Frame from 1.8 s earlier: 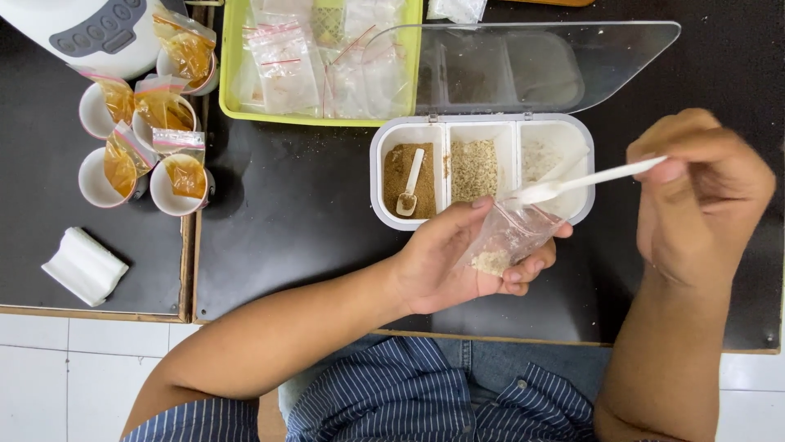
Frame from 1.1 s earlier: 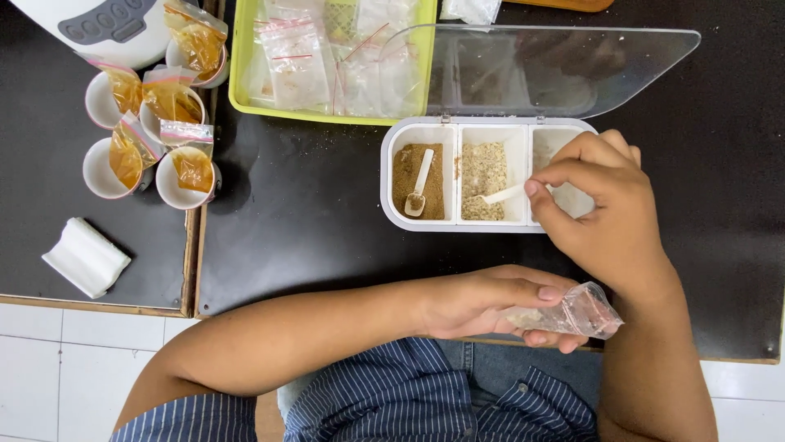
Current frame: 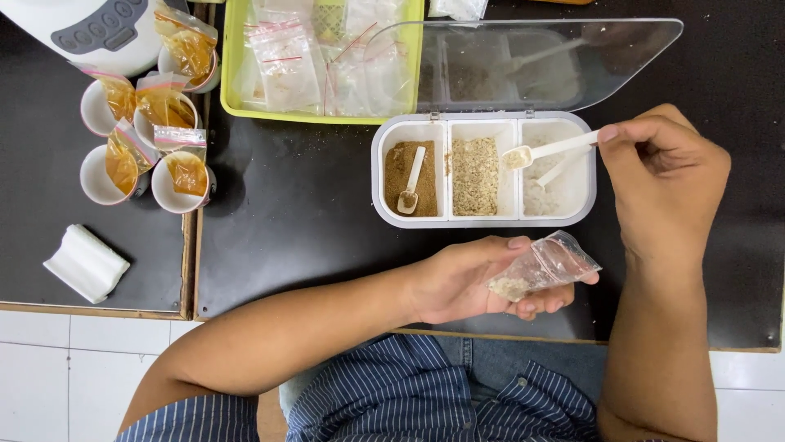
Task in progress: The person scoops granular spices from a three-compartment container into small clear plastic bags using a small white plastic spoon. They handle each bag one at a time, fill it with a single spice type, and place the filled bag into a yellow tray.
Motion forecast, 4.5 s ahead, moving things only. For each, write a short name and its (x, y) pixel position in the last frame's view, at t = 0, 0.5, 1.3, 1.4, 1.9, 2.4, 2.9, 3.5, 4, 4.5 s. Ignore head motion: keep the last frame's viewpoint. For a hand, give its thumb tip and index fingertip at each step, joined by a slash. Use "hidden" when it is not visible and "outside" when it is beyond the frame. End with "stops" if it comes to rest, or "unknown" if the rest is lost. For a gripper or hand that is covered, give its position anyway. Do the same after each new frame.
small white plastic spoon: (553, 149) (556, 151) (603, 170) (600, 175) (574, 194) (570, 144) (502, 189) (547, 149) (552, 147) (554, 146)
small clear zip bag of pale granules: (543, 266) (542, 263) (521, 241) (520, 239) (517, 237) (552, 283) (554, 288) (552, 282) (544, 266) (541, 264)
left hand: (527, 242)/(589, 282) (527, 236)/(588, 277) (502, 208)/(577, 244) (499, 203)/(575, 242) (497, 201)/(573, 232) (536, 264)/(589, 288) (545, 270)/(588, 300) (544, 265)/(592, 296) (529, 239)/(593, 282) (526, 235)/(590, 276)
right hand: (604, 132)/(602, 135) (606, 129)/(604, 139) (658, 145)/(657, 154) (660, 147)/(652, 163) (621, 177)/(609, 178) (626, 130)/(627, 143) (528, 177)/(527, 184) (597, 131)/(593, 144) (602, 128)/(598, 139) (606, 126)/(600, 138)

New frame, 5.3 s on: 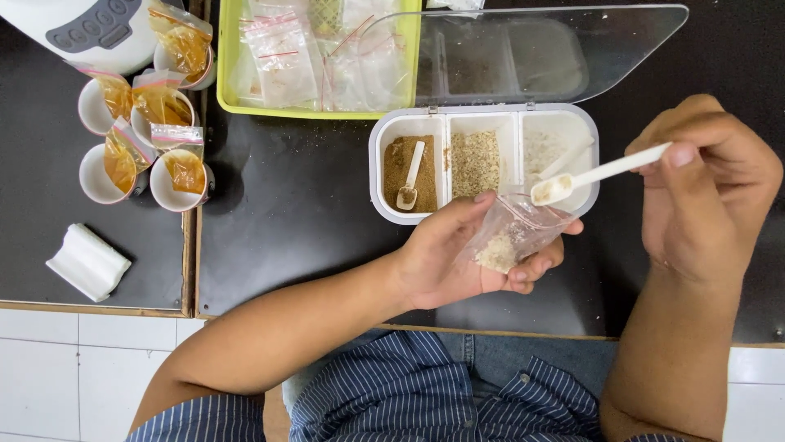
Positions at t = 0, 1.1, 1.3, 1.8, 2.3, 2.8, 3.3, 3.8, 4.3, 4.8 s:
small white plastic spoon: (601, 172) (595, 193) (602, 138) (503, 174) (524, 168) (552, 146) (554, 144) stops
small clear zip bag of pale granules: (518, 232) (531, 239) (569, 279) (571, 297) (562, 291) (548, 259) (548, 264) (546, 261) (545, 260) (539, 253)
left hand: (494, 195)/(576, 232) (514, 219)/(587, 232) (542, 274)/(608, 275) (553, 293)/(604, 297) (546, 278)/(588, 294) (529, 240)/(582, 266) (530, 239)/(582, 275) (526, 234)/(580, 269) (526, 238)/(579, 265) (522, 223)/(574, 255)
right hand: (667, 145)/(658, 159) (665, 163)/(655, 166) (672, 121)/(667, 139) (523, 162)/(523, 168) (573, 148)/(564, 159) (609, 123)/(601, 137) (606, 122)/(601, 137) (609, 123)/(601, 136) (612, 122)/(606, 137) (616, 121)/(609, 136)

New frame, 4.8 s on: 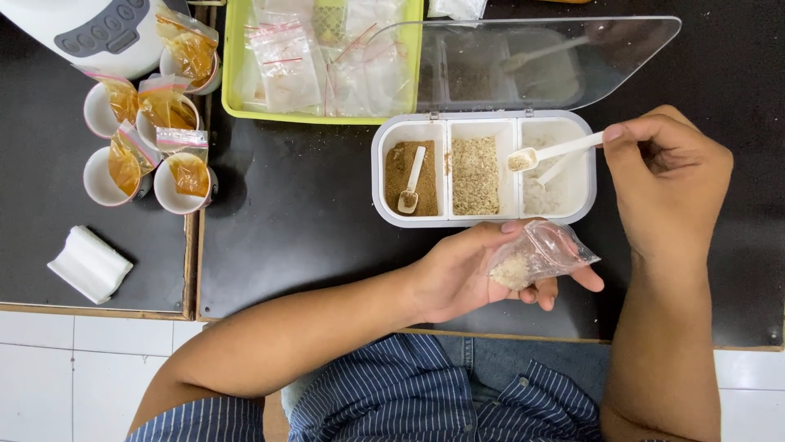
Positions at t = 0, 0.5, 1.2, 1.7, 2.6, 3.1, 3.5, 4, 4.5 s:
small white plastic spoon: (558, 150) (562, 151) (574, 202) (569, 214) (490, 186) stops
small clear zip bag of pale granules: (540, 255) (541, 257) (524, 232) (531, 230) (453, 189) (478, 146) (490, 134) (493, 144) (507, 116)
left hand: (523, 226)/(574, 258) (522, 225)/(573, 258) (503, 204)/(571, 221) (514, 204)/(569, 227) (483, 190)/(481, 189) (493, 175)/(482, 143) (488, 172)/(480, 136) (482, 166)/(476, 155) (476, 156)/(477, 157)
right hand: (612, 127)/(606, 142) (618, 129)/(612, 141) (632, 179)/(623, 189) (627, 185)/(624, 194) (529, 189)/(536, 168) (509, 141)/(509, 147) (498, 161)/(504, 146) (501, 172)/(514, 121) (512, 159)/(527, 124)

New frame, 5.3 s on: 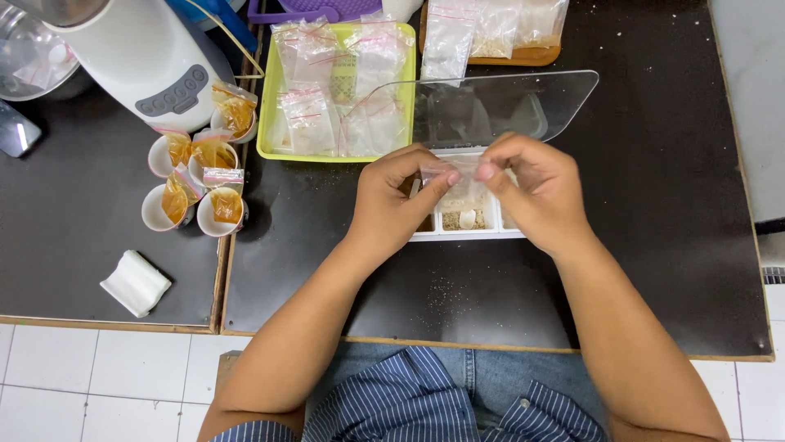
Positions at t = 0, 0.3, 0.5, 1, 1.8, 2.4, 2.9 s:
small clear zip bag of pale granules: (456, 179) (452, 184) (451, 182) (443, 163) (465, 181) (696, 78) (536, 5)
left hand: (456, 175)/(456, 177) (460, 179)/(460, 177) (457, 176)/(458, 172) (440, 159)/(441, 157) (457, 178)/(457, 173) (404, 149)/(418, 186) (319, 111)/(352, 113)
right hand: (476, 169)/(476, 170) (470, 173)/(468, 177) (470, 173)/(468, 179) (494, 151)/(478, 143) (465, 179)/(466, 176) (716, 72)/(719, 76) (511, 20)/(512, 19)

